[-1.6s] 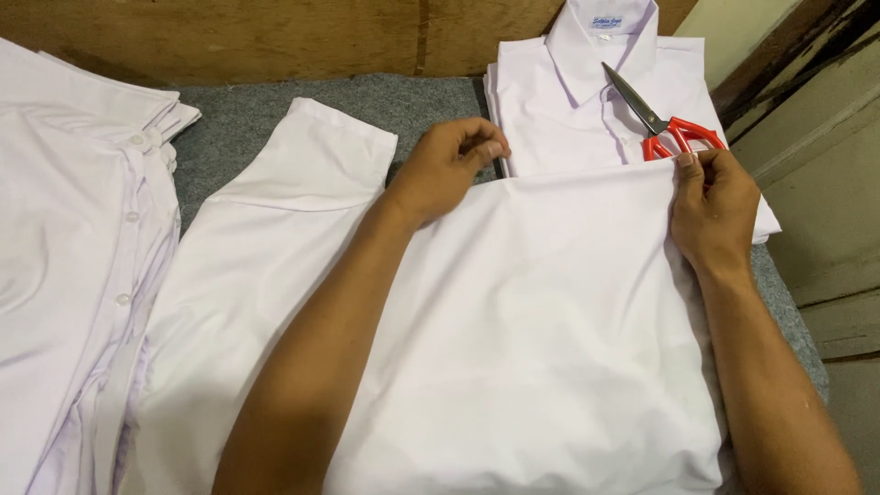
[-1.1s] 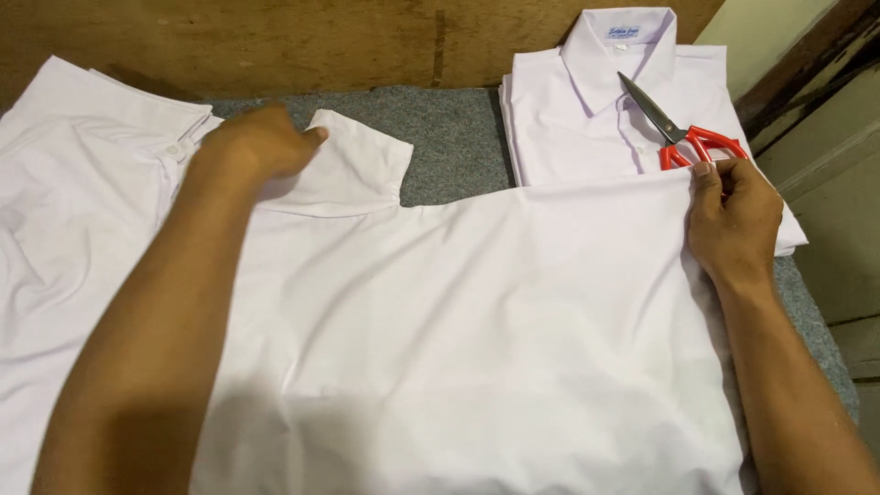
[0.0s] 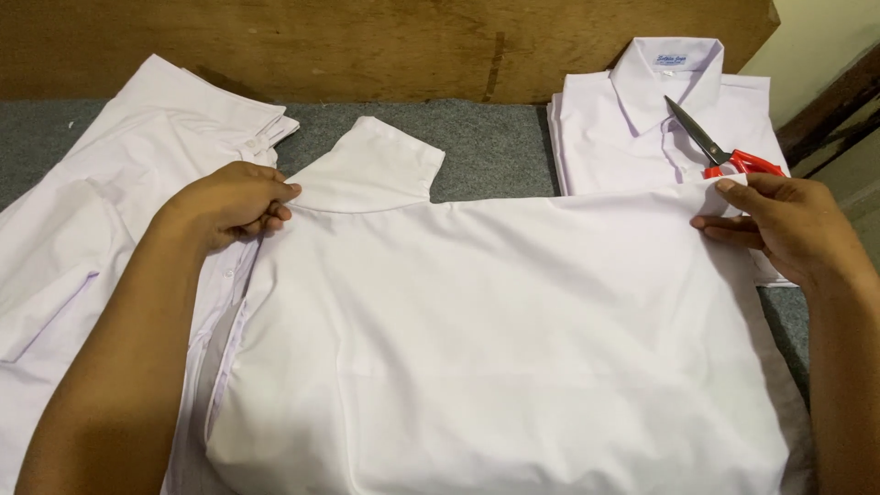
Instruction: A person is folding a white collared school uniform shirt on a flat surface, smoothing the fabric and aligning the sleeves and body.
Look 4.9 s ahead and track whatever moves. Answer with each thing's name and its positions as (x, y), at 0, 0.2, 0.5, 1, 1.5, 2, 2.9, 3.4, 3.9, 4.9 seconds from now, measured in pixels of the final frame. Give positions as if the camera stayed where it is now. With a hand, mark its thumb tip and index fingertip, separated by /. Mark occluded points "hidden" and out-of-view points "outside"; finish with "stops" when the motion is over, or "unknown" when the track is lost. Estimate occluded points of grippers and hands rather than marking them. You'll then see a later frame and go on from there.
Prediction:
left hand: (295, 190)/(282, 196) (303, 187)/(290, 174) (313, 181)/(313, 176) (276, 154)/(312, 215) (351, 187)/(311, 202) (253, 200)/(289, 180) (285, 220)/(290, 251) (302, 209)/(295, 233) (342, 230)/(348, 192) (469, 303)/(457, 230)
right hand: (717, 181)/(706, 188) (733, 182)/(731, 197) (734, 193)/(737, 201) (740, 225)/(754, 207) (735, 238)/(734, 221) (743, 241)/(746, 214) (746, 241)/(742, 223) (740, 223)/(751, 241) (716, 213)/(738, 169) (450, 285)/(468, 224)

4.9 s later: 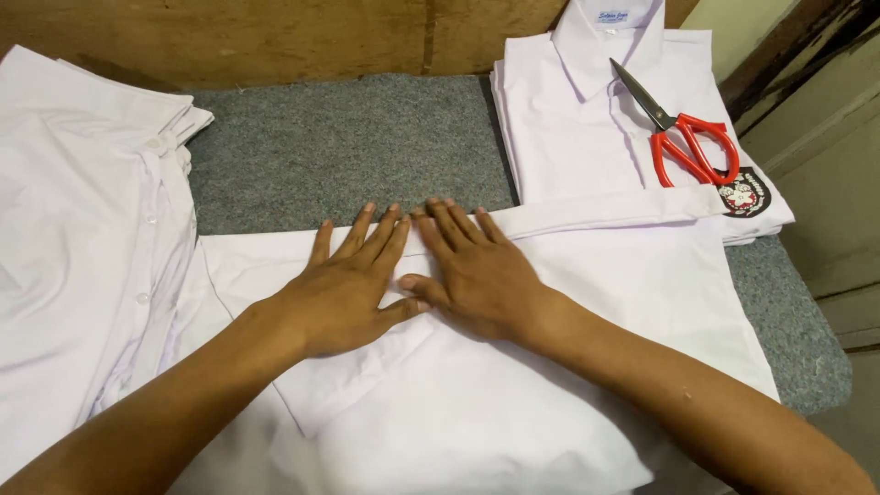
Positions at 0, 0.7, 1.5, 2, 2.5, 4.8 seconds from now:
white short-sleeved uniform shirt: (467, 371) (455, 367) (464, 375) (458, 335) (456, 282) (472, 297)
left hand: (426, 301)/(406, 222) (329, 344)/(291, 225) (225, 239)/(222, 205) (196, 187)/(206, 209) (286, 157)/(272, 104) outside
right hand: (404, 283)/(419, 214) (614, 234)/(639, 180) (656, 204)/(647, 188) (653, 158)/(659, 159) (635, 127)/(644, 90) (848, 418)/(829, 394)

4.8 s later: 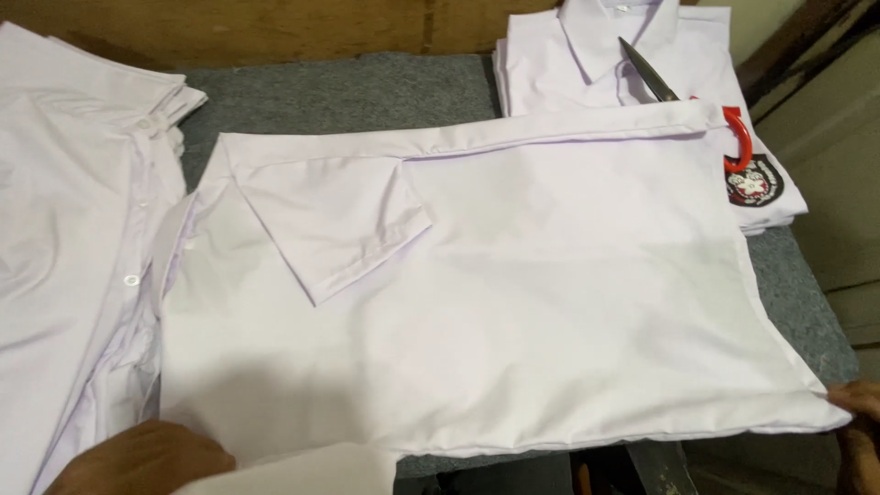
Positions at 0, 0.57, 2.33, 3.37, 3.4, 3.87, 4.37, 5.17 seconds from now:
white short-sleeved uniform shirt: (467, 289) (468, 287) (475, 282) (475, 283) (475, 283) (468, 267) stops
left hand: (203, 492)/(223, 484) (182, 462)/(129, 412) outside/(235, 456) outside outside/(210, 481) (196, 377)/(233, 395) (218, 469)/(271, 375) (228, 358)/(228, 362)
right hand: (850, 420)/(832, 395) (802, 428)/(816, 416) (762, 350)/(793, 325) (795, 419)/(780, 389) (794, 420)/(786, 384) (784, 343)/(780, 316) (764, 347)/(755, 319) (764, 329)/(755, 318)

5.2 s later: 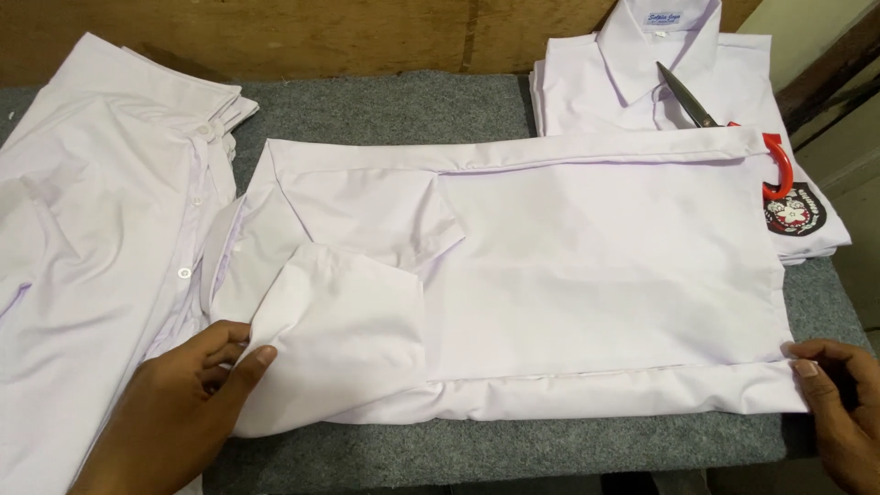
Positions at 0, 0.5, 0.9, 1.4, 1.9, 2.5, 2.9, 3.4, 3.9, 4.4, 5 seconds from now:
left hand: (269, 351)/(266, 355) (257, 343)/(258, 301) (257, 331)/(238, 288) (273, 323)/(235, 273) (266, 333)/(251, 318) (255, 329)/(237, 336) (219, 386)/(207, 367) (225, 383)/(217, 382) (346, 223)/(336, 212) (338, 237)/(330, 209) (370, 265)/(363, 210)
right hand: (802, 362)/(793, 350) (719, 315)/(718, 285) (431, 386)/(466, 367) (510, 384)/(543, 383) (675, 372)/(689, 381) (743, 341)/(779, 362) (655, 304)/(664, 287) (360, 275)/(401, 270) (400, 273)/(390, 252) (441, 279)/(463, 271) (383, 335)/(372, 262)

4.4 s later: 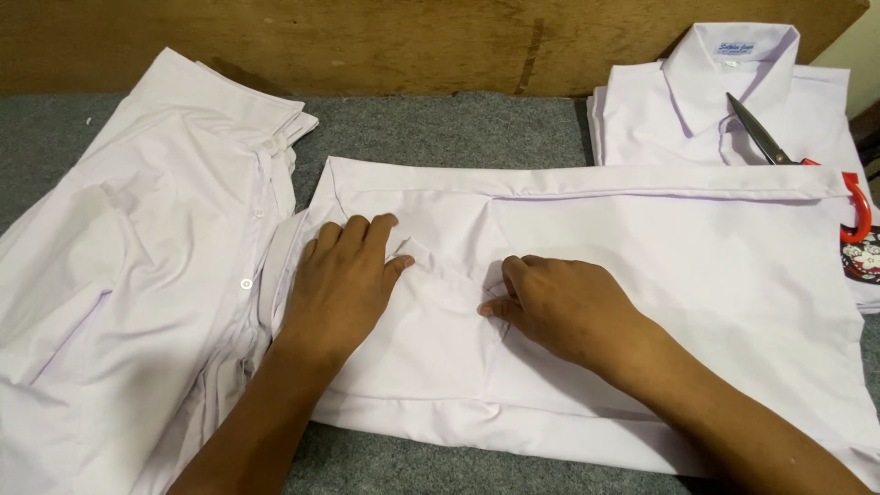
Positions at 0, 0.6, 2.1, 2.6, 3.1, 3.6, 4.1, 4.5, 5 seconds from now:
left hand: (397, 258)/(390, 229) (425, 286)/(419, 230) (402, 259)/(386, 217) outside/(527, 414) outside/(327, 388) (295, 428)/(271, 355) (286, 400)/(266, 365) (281, 398)/(252, 365) (279, 395)/(248, 372)
right hand: (498, 306)/(519, 298) (439, 359)/(430, 285) (840, 403)/(869, 395) outside/(546, 425) outside/(776, 418) (740, 450)/(745, 380) (475, 307)/(505, 300) (485, 287)/(505, 279) (483, 288)/(507, 276)

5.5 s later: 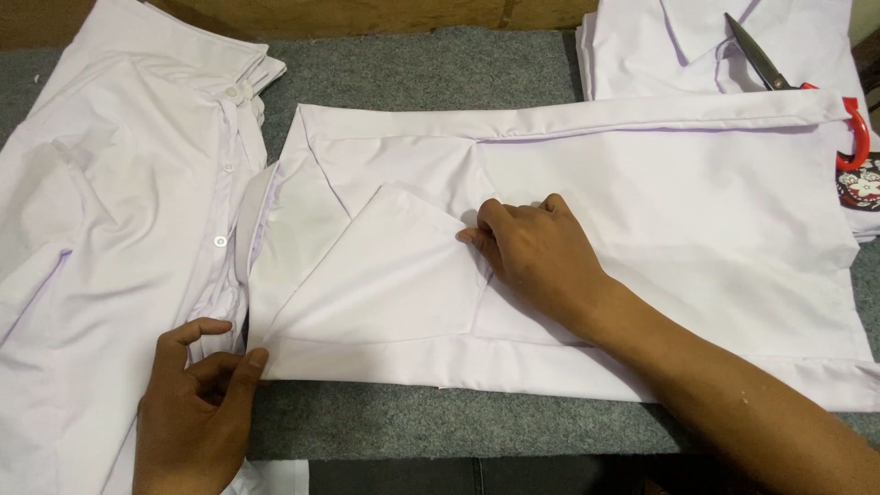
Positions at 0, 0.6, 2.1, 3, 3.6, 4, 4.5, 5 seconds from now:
left hand: (258, 355)/(229, 333) (455, 418)/(446, 345) (409, 346)/(363, 262) (449, 274)/(415, 202) (432, 216)/(397, 163) (425, 210)/(386, 156) (249, 252)/(243, 229) (268, 359)/(242, 320)
right hand: (467, 231)/(498, 235) (466, 455)/(472, 362) (754, 421)/(777, 338) (704, 350)/(711, 276) (446, 295)/(443, 210) (449, 282)/(452, 204) stops

